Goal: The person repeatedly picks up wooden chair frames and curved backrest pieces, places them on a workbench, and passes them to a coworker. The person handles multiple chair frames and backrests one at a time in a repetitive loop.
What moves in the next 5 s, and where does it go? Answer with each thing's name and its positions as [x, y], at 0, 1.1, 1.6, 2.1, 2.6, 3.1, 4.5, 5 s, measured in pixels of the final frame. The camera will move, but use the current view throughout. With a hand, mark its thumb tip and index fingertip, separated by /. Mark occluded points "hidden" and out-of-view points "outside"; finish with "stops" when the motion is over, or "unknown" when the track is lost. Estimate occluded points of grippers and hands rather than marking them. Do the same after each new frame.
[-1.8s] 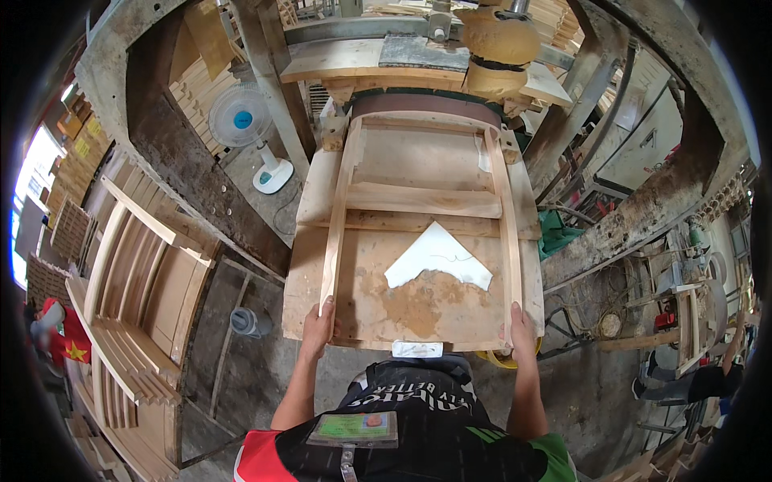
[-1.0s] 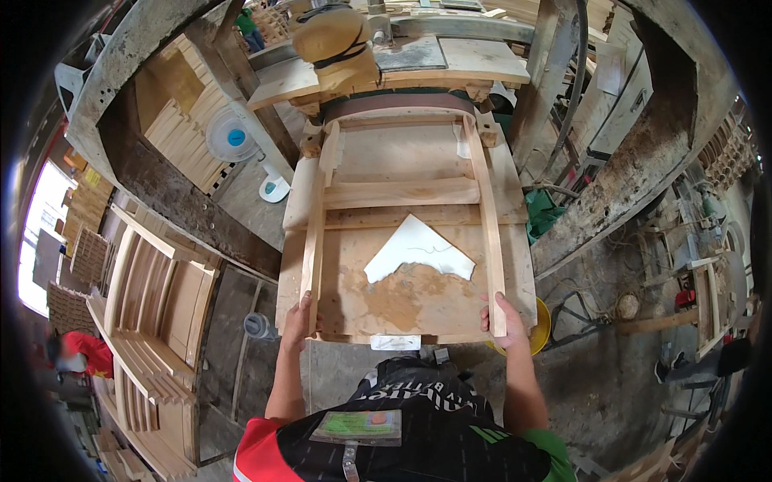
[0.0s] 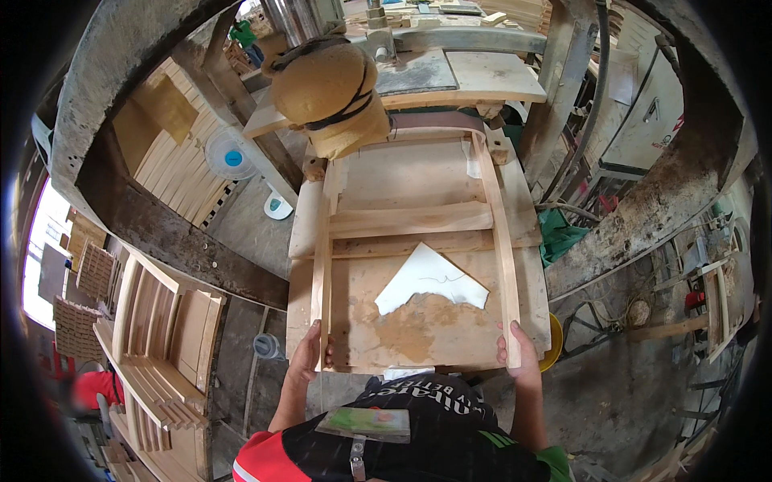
wooden chair frame with attached curved backrest: [410, 211] [405, 214] [414, 231] [421, 231] [434, 239] [429, 242] [525, 394] [578, 457]
left hand: [315, 320]/[331, 336] [310, 324]/[329, 339] [292, 340]/[311, 353] [306, 358]/[305, 345] [410, 308]/[408, 294] [414, 315]/[411, 302] [380, 447]/[374, 436] [491, 442]/[495, 427]
right hand: [517, 322]/[502, 326] [521, 322]/[504, 327] [516, 359]/[500, 361] [499, 375]/[490, 377] [477, 364]/[480, 364] [476, 351]/[491, 350] outside outside

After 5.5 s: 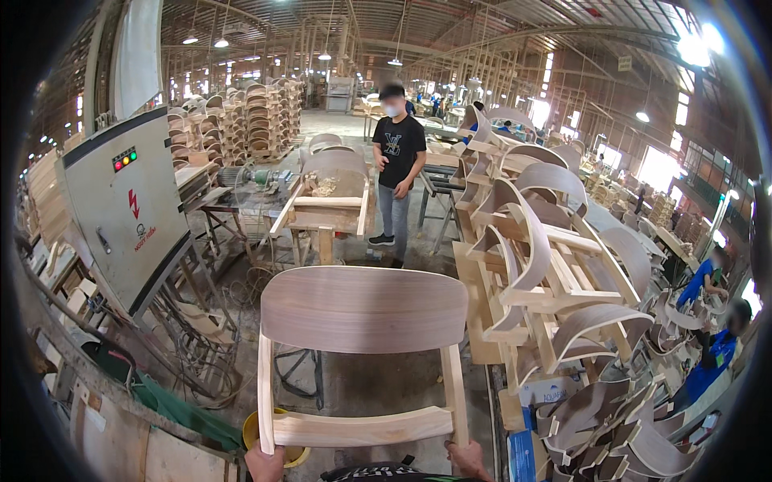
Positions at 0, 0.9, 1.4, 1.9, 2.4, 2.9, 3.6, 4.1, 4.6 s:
wooden chair frame with attached curved backrest: [362, 368] [354, 269] [379, 229] [356, 186] [327, 173] [322, 160] [318, 160] [318, 160] [317, 143]
left hand: [282, 447]/[271, 447] [283, 381]/[272, 384] [309, 338]/[300, 335] [304, 283]/[292, 275] [283, 263]/[278, 264] [280, 232]/[275, 234] [282, 225]/[278, 231] [283, 229]/[278, 231] [280, 204]/[274, 205]
right hand: [446, 446]/[451, 446] [418, 379]/[423, 383] [436, 342]/[437, 343] [423, 274]/[425, 280] [388, 244]/[393, 248] [366, 221]/[370, 225] [362, 213]/[365, 218] [364, 217]/[369, 217] [371, 195]/[372, 199]

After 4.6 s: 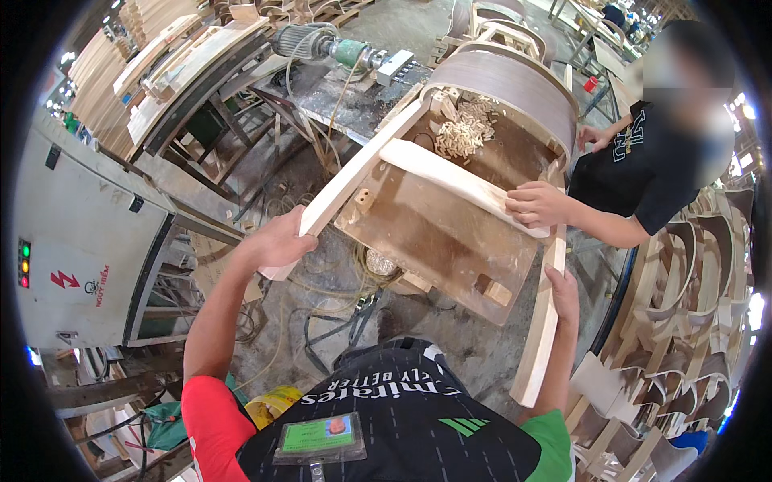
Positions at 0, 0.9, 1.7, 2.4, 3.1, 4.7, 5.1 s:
wooden chair frame with attached curved backrest: [473, 166] [463, 174] [463, 172] [468, 174] [355, 343] stops
left hand: [312, 241]/[306, 221] [336, 311]/[328, 268] [322, 247]/[316, 228] [340, 252]/[322, 227] outside outside outside
right hand: [548, 267]/[546, 260] [563, 292]/[560, 286] [508, 292]/[517, 284] [498, 269]/[512, 253] unknown

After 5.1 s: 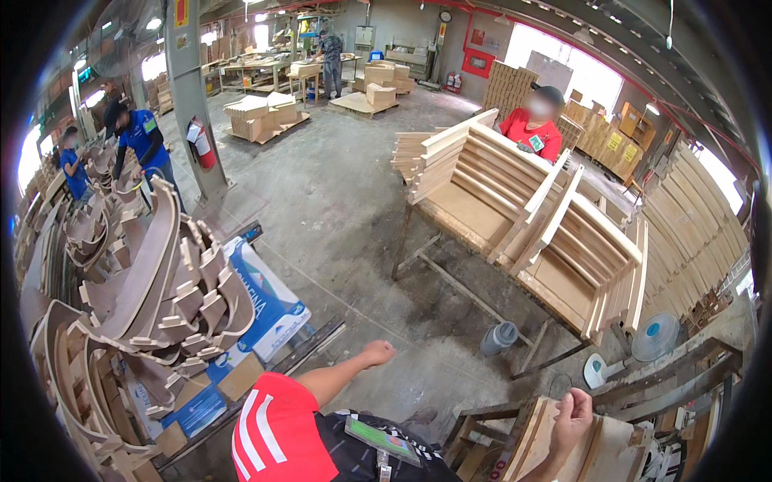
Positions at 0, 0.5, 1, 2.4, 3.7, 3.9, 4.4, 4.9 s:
light wooden H-shaped chair frame: [603, 227] [606, 209] [610, 212] [548, 345] outside outside outside outside
left hand: [399, 349]/[393, 354] [540, 234]/[526, 221] [540, 234]/[531, 225] [462, 306]/[461, 293] [505, 426]/[504, 416] [506, 425]/[511, 413] outside outside
right hand: [569, 396]/[571, 391] [631, 317]/[641, 319] [625, 311]/[631, 315] [520, 468]/[536, 471] outside outside outside [97, 377]/[96, 364]

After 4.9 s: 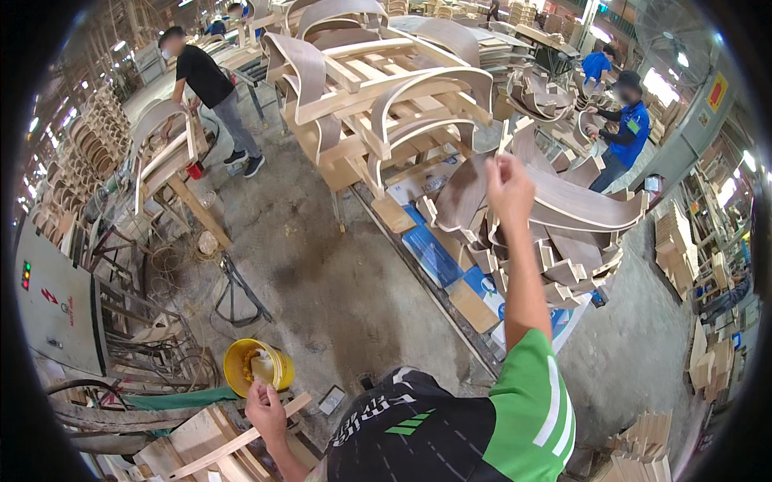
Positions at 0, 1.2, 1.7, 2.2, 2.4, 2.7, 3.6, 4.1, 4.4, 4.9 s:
curved brown wooden backrest: [577, 201] [457, 42] [222, 175] [179, 238] [170, 318] [182, 433] outside outside outside outside
left hand: [271, 387]/[261, 379] [324, 340]/[296, 320] [243, 338]/[203, 338] [181, 373]/[159, 378] [209, 439]/[187, 446] outside unknown
right hand: [492, 165]/[501, 163] outside [340, 43]/[306, 48] [258, 124]/[253, 108] [230, 222]/[224, 203] [175, 347]/[161, 333] [159, 475]/[149, 466] stops

